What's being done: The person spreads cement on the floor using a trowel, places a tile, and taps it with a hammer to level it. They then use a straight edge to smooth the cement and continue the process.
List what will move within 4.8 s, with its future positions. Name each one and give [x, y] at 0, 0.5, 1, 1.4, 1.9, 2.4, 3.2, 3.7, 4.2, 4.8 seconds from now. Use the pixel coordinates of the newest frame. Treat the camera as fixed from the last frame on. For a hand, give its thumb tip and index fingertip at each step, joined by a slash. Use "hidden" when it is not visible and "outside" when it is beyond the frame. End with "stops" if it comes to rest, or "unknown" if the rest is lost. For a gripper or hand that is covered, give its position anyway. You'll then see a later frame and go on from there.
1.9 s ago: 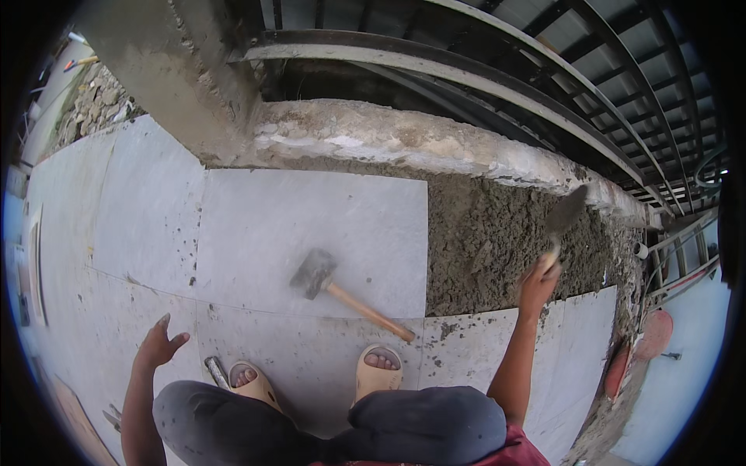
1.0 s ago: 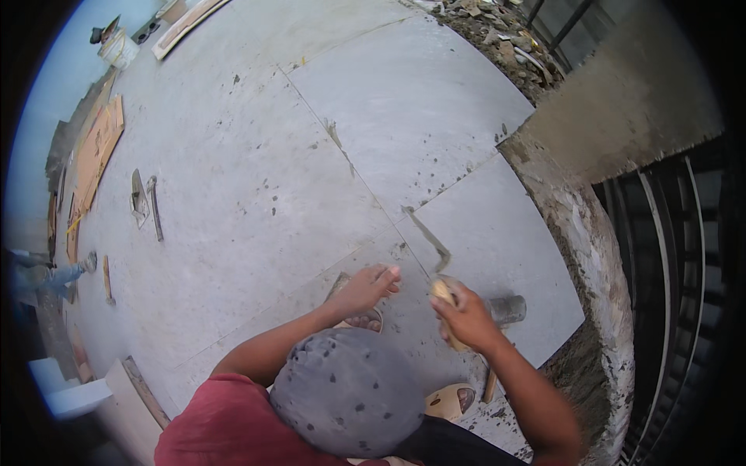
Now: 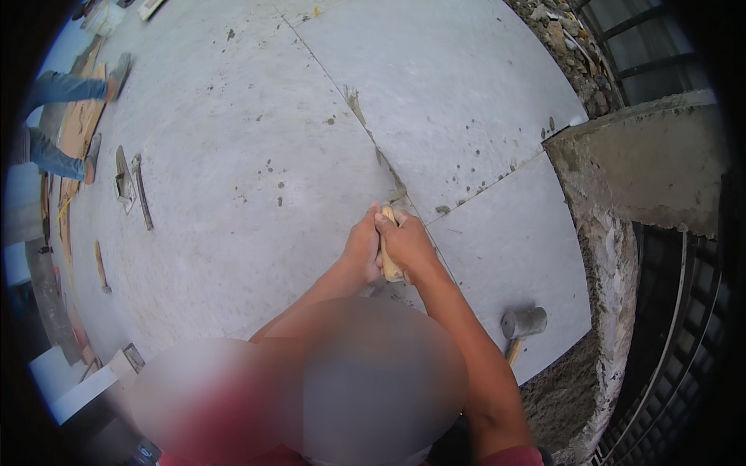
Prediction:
wooden-handled pointed trowel: [394, 203] [392, 207] [405, 212] [403, 209] [381, 176] [373, 172] [363, 155] [290, 210] [298, 228] [298, 228]
rubber mallet with wooden handle: [520, 333] [520, 333] [520, 333] [512, 339] [361, 259] [330, 238] [398, 308] [553, 357] [615, 371] [594, 379]
left hand: [377, 204]/[399, 219] [388, 163]/[384, 177] [408, 168]/[396, 180] [402, 225]/[401, 234] [361, 161]/[374, 180] [351, 156]/[365, 177] [327, 154]/[344, 171] [281, 261]/[263, 251] [348, 236]/[326, 200] [446, 250]/[481, 201]
right hand: [381, 214]/[377, 222] [378, 215]/[375, 214] [399, 220]/[399, 220] [502, 361]/[514, 354] [378, 291]/[383, 267] [354, 249]/[360, 235] [422, 341]/[428, 321] [532, 386]/[535, 383] [584, 401]/[570, 396] [558, 410]/[543, 402]

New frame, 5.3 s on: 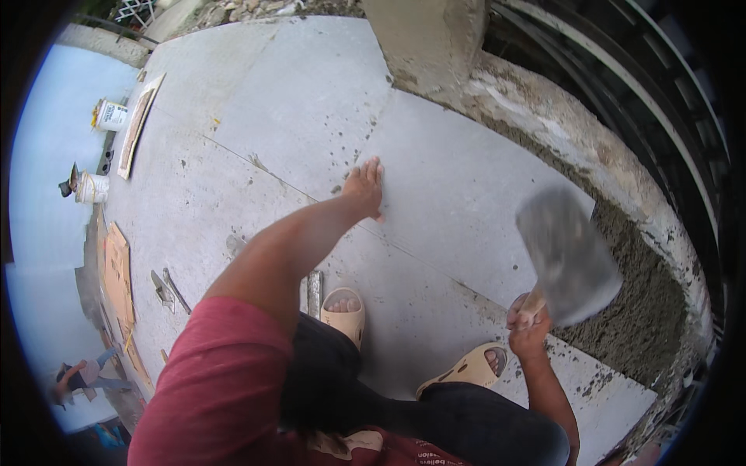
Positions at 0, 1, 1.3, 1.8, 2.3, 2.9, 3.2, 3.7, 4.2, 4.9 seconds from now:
rubber mallet with wooden handle: [557, 274] [442, 178] [495, 199] [612, 344] [523, 297] [554, 253] [515, 303] [500, 287] [478, 263] [660, 297]
right hand: [508, 309]/[512, 308] [472, 215]/[484, 225] [487, 246]/[494, 251] [551, 350]/[545, 337] [517, 334]/[525, 328] [551, 318]/[541, 331] [524, 338]/[531, 337] [513, 326]/[519, 329] [488, 317]/[491, 326] [628, 334]/[604, 330]

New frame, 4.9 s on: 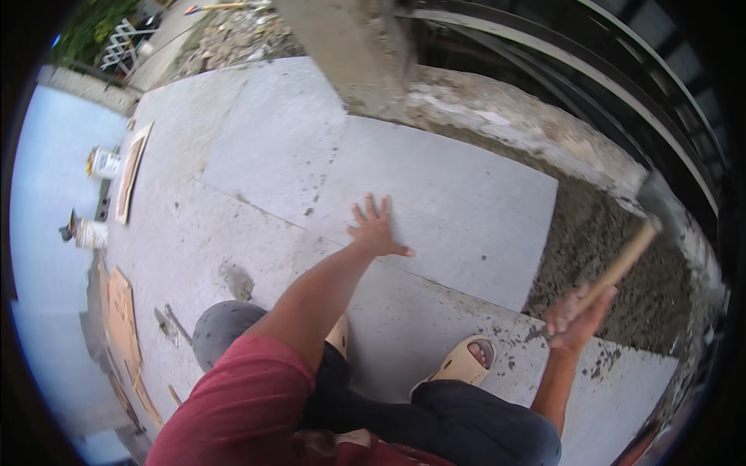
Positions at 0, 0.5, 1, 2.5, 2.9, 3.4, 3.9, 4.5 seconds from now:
rubber mallet with wooden handle: [639, 242] [593, 232] [623, 224] [607, 221] [485, 161] [431, 139] [407, 137] [441, 167]
left hand: [405, 256]/[378, 197] [411, 259]/[381, 201] [412, 240]/[370, 195] [420, 224]/[374, 183] [420, 214]/[375, 172] [420, 215]/[370, 178] unknown
right hand: [615, 291]/[584, 293] [585, 270]/[562, 284] [617, 261]/[593, 271] [589, 268]/[576, 286] [519, 219]/[523, 236] [436, 187]/[445, 197] [433, 178]/[445, 190] [462, 202]/[466, 217]

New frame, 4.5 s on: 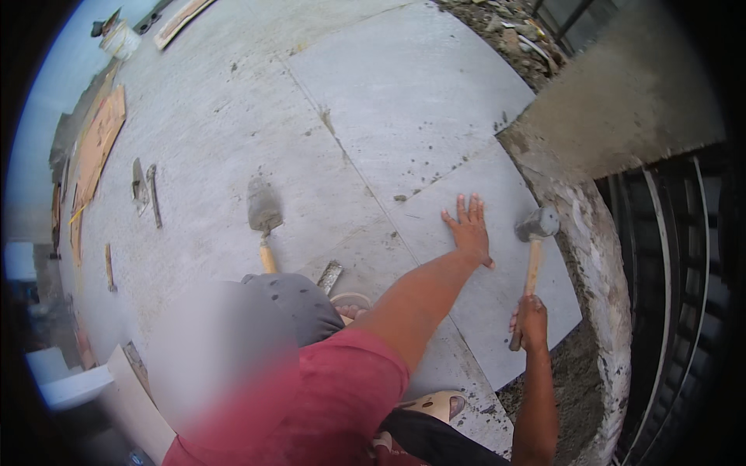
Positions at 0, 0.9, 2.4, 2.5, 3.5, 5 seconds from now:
rubber mallet with wooden handle: [535, 250] [586, 434] [563, 356] [563, 352] [522, 279] [510, 262]
small yellow tile spacer: [292, 53] [292, 53] [292, 53] [292, 53] [292, 53] outside
left hand: [489, 266]/[475, 201] [458, 259]/[470, 200] [462, 252]/[481, 203] [457, 248]/[479, 201] [292, 132]/[264, 141] [305, 146]/[268, 156]
right hand: [529, 291]/[520, 302] [576, 438]/[567, 428] [550, 397]/[535, 407] [551, 391]/[538, 404] [521, 324]/[524, 323] outside/[385, 4]

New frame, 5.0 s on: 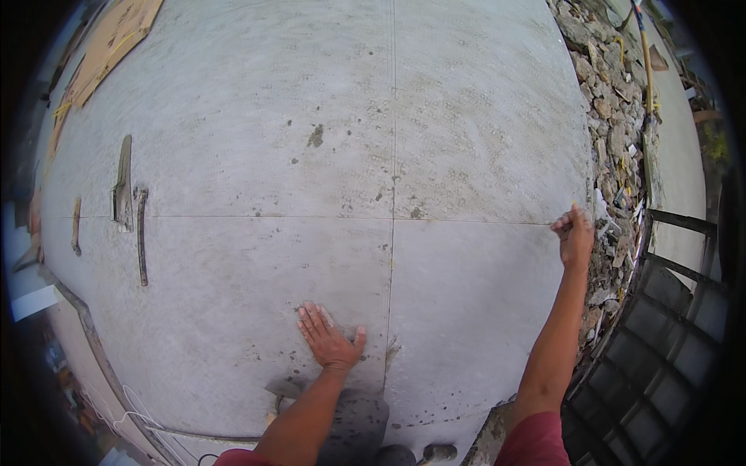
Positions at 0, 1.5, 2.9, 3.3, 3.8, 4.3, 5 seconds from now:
rubber mallet with wooden handle: [435, 454] [435, 454] outside outside outside [465, 456] outside
small yellow tile spacer: [567, 221] hidden hidden [359, 357] stops
left hand: [359, 327]/[313, 307] [341, 282]/[312, 266] [411, 433]/[445, 410] [411, 435]/[444, 410] [422, 445]/[452, 421] [419, 445]/[450, 422] [409, 448]/[447, 433]
right hand: [575, 207]/[570, 214] outside outside outside outside outside outside

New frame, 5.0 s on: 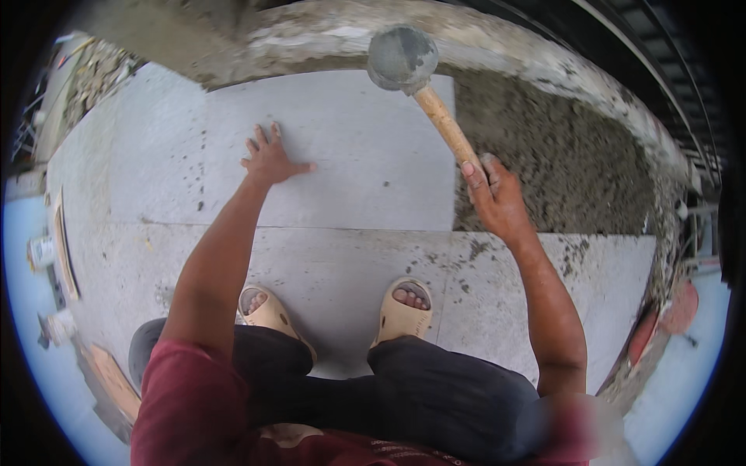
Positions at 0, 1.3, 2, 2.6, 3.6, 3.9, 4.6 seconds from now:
rubber mallet with wooden handle: [427, 99] [442, 77] [395, 178] [442, 179] [379, 69] [282, 167] [296, 113]
left hand: [317, 172]/[274, 123] [346, 206]/[315, 140] [348, 230]/[326, 160] unknown
right hand: [466, 165]/[474, 181] [466, 145]/[468, 167] [427, 221]/[439, 227] [438, 228]/[448, 227] [398, 159]/[398, 166] [329, 185]/[342, 178] [340, 165]/[362, 175]

